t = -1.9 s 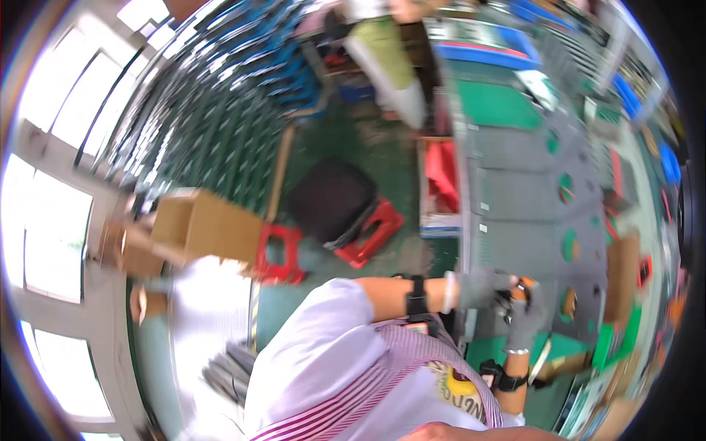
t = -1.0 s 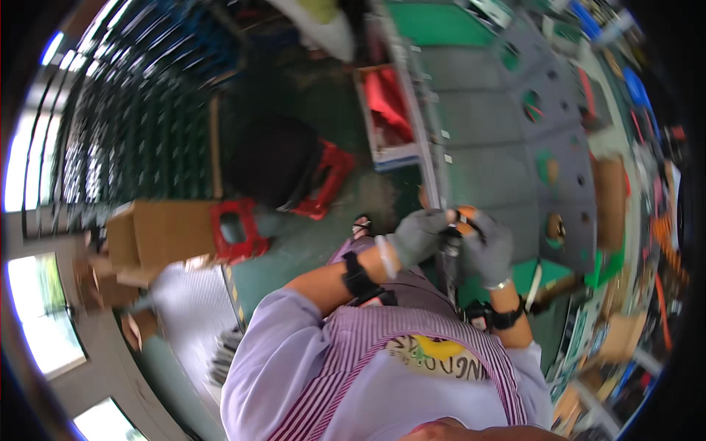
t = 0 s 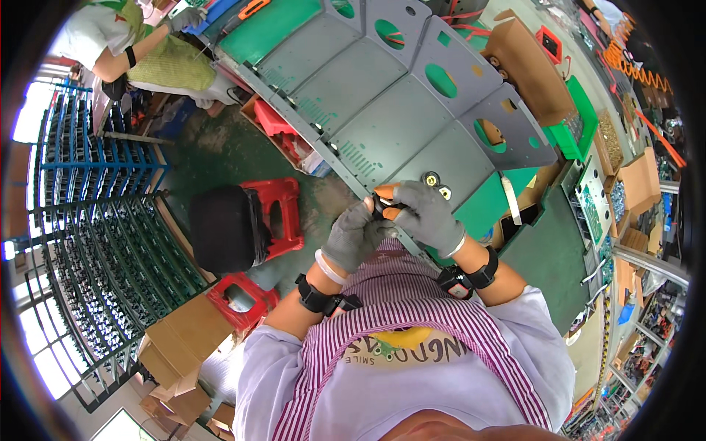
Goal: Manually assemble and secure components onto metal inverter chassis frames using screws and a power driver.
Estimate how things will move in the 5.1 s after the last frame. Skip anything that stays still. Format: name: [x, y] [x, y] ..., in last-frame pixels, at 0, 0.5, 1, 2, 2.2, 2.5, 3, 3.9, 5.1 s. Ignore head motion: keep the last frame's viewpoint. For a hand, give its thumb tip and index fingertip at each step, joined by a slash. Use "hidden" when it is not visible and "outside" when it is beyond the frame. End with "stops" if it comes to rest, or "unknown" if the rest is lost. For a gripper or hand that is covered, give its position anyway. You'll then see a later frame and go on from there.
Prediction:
black knob with brass insert: [381, 205] [347, 198] [358, 178] [362, 177] [363, 178] [368, 180] stops
left hand: [366, 201]/[389, 198] [338, 206]/[349, 198] [345, 189]/[352, 188] [351, 191]/[354, 190] [351, 186]/[357, 190] [358, 186]/[363, 191] [363, 183]/[367, 191] [362, 184]/[364, 189] [394, 203]/[400, 191]
right hand: [396, 214]/[388, 192] [382, 187]/[378, 171] [365, 180]/[361, 171] [370, 178]/[364, 168] [369, 180]/[363, 169] [370, 181]/[365, 174] [374, 182]/[367, 174] [370, 159]/[383, 177] [423, 201]/[423, 177]

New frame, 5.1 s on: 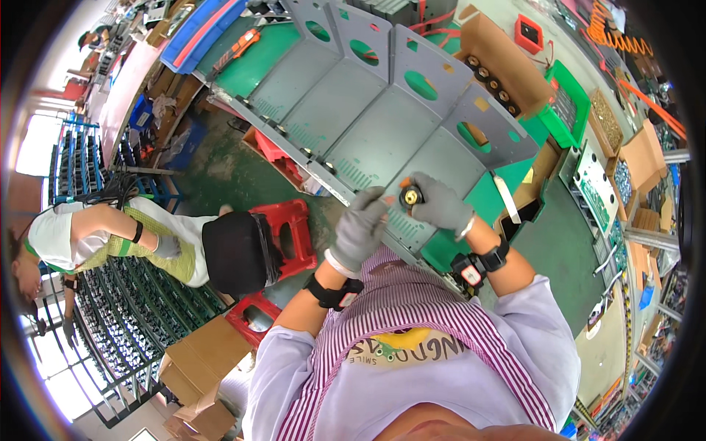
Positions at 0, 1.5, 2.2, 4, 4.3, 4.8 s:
black knob with brass insert: [411, 196] [374, 230] [374, 214] [386, 209] [393, 206] [379, 213]
left hand: [381, 216]/[386, 204] [359, 231]/[378, 225] [374, 238]/[371, 226] [376, 215]/[384, 217] [386, 227]/[382, 220] [374, 219]/[378, 220]
right hand: [412, 211]/[410, 187] [390, 229]/[386, 213] [387, 216]/[381, 206] [391, 214]/[384, 207] [387, 190]/[400, 212] [400, 203]/[402, 206]

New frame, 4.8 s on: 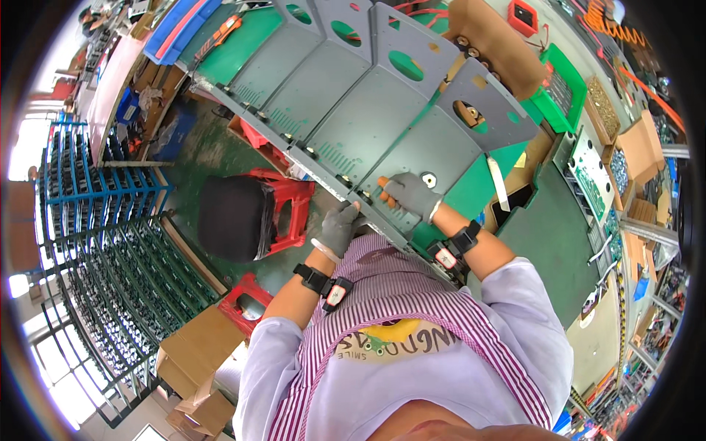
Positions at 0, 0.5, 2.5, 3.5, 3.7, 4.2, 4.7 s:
black knob with brass insert: [428, 180] [414, 185] [378, 243] [394, 227] [396, 227] [400, 226] [402, 227]
left hand: [358, 205]/[363, 205] [343, 207]/[346, 210] [375, 256]/[378, 243] [385, 238]/[389, 228] [386, 234]/[390, 230] [394, 243]/[394, 233] [396, 247]/[390, 239]
right hand: [385, 188]/[388, 191] [425, 188]/[408, 173] [393, 249]/[388, 230] [401, 230]/[391, 221] [403, 234]/[393, 223] [408, 226]/[401, 220] [412, 226]/[400, 218]

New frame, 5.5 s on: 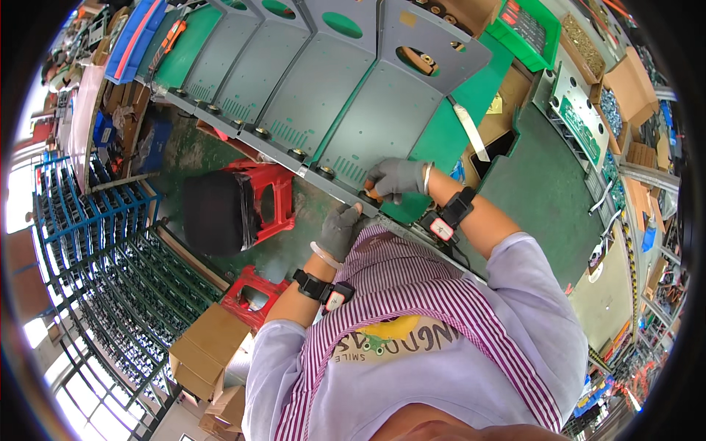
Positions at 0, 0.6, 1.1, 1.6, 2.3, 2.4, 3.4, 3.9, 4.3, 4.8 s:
left hand: [362, 208]/[364, 207] [358, 208]/[365, 205] [352, 198]/[362, 196] [394, 217]/[397, 219] outside outside outside [353, 202]/[354, 203] [345, 187]/[342, 194] [346, 188]/[352, 183]
right hand: [371, 190]/[369, 188] [362, 179]/[383, 188] [356, 142]/[374, 133] [402, 146]/[421, 134] [496, 239]/[514, 213] [500, 243]/[517, 216] [512, 233]/[528, 198] unknown

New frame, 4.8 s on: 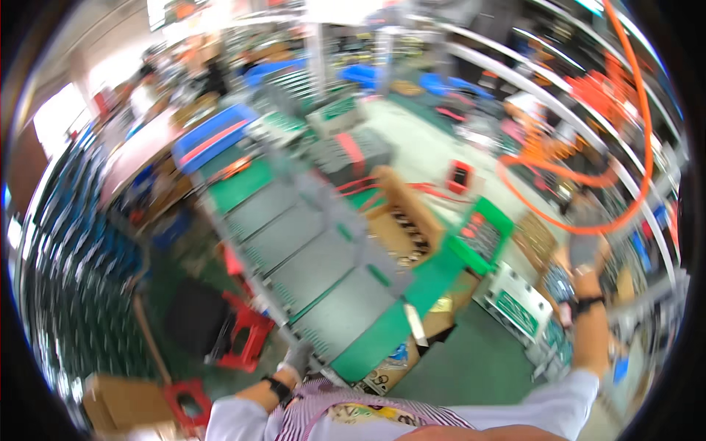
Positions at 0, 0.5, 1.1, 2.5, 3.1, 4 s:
black pneumatic angle driver with orange hose: hidden [597, 161] [537, 266] [364, 368] [364, 372] [343, 342]
left hand: [311, 345]/[317, 344] [306, 337]/[309, 330] [317, 350]/[312, 342] [313, 344]/[301, 339] [311, 343]/[301, 338] [319, 346]/[300, 331]
right hand: [580, 204]/[576, 183] [591, 200]/[592, 183] [540, 283]/[542, 263] [367, 381]/[364, 382] [367, 382]/[365, 385] [341, 349]/[343, 356]

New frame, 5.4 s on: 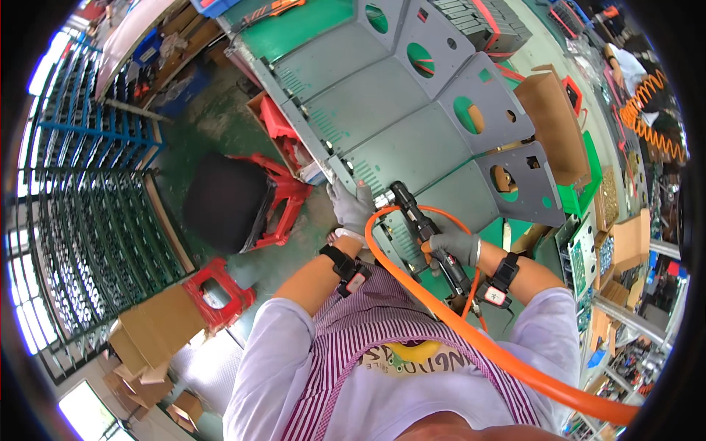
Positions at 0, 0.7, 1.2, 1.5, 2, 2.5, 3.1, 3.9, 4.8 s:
black pneumatic angle driver with orange hose: [426, 233] [408, 192] [403, 198] [407, 192] [385, 173] [387, 176] [359, 133] [357, 125] [338, 106]
gray bent metal chassis frame: [410, 154] [418, 155] [416, 143] [416, 140] [423, 129] stops
gray bent metal chassis frame: [367, 103] [367, 103] [367, 103] [367, 103] [367, 96] [366, 98] [372, 92] [372, 88] [363, 73]
left hand: [364, 182]/[336, 173] [363, 187]/[338, 170] [360, 191]/[333, 173] [355, 190]/[334, 174] [316, 129]/[296, 128] [319, 134]/[300, 132] [324, 137]/[298, 128] [324, 140]/[304, 131] [278, 84]/[270, 84]
right hand: [426, 247]/[422, 241] [404, 204]/[404, 214] [398, 209]/[400, 218] [402, 203]/[403, 212] [379, 182]/[383, 193] [380, 189]/[384, 202] [349, 138]/[353, 151] [351, 134]/[356, 147] [329, 112]/[334, 123]

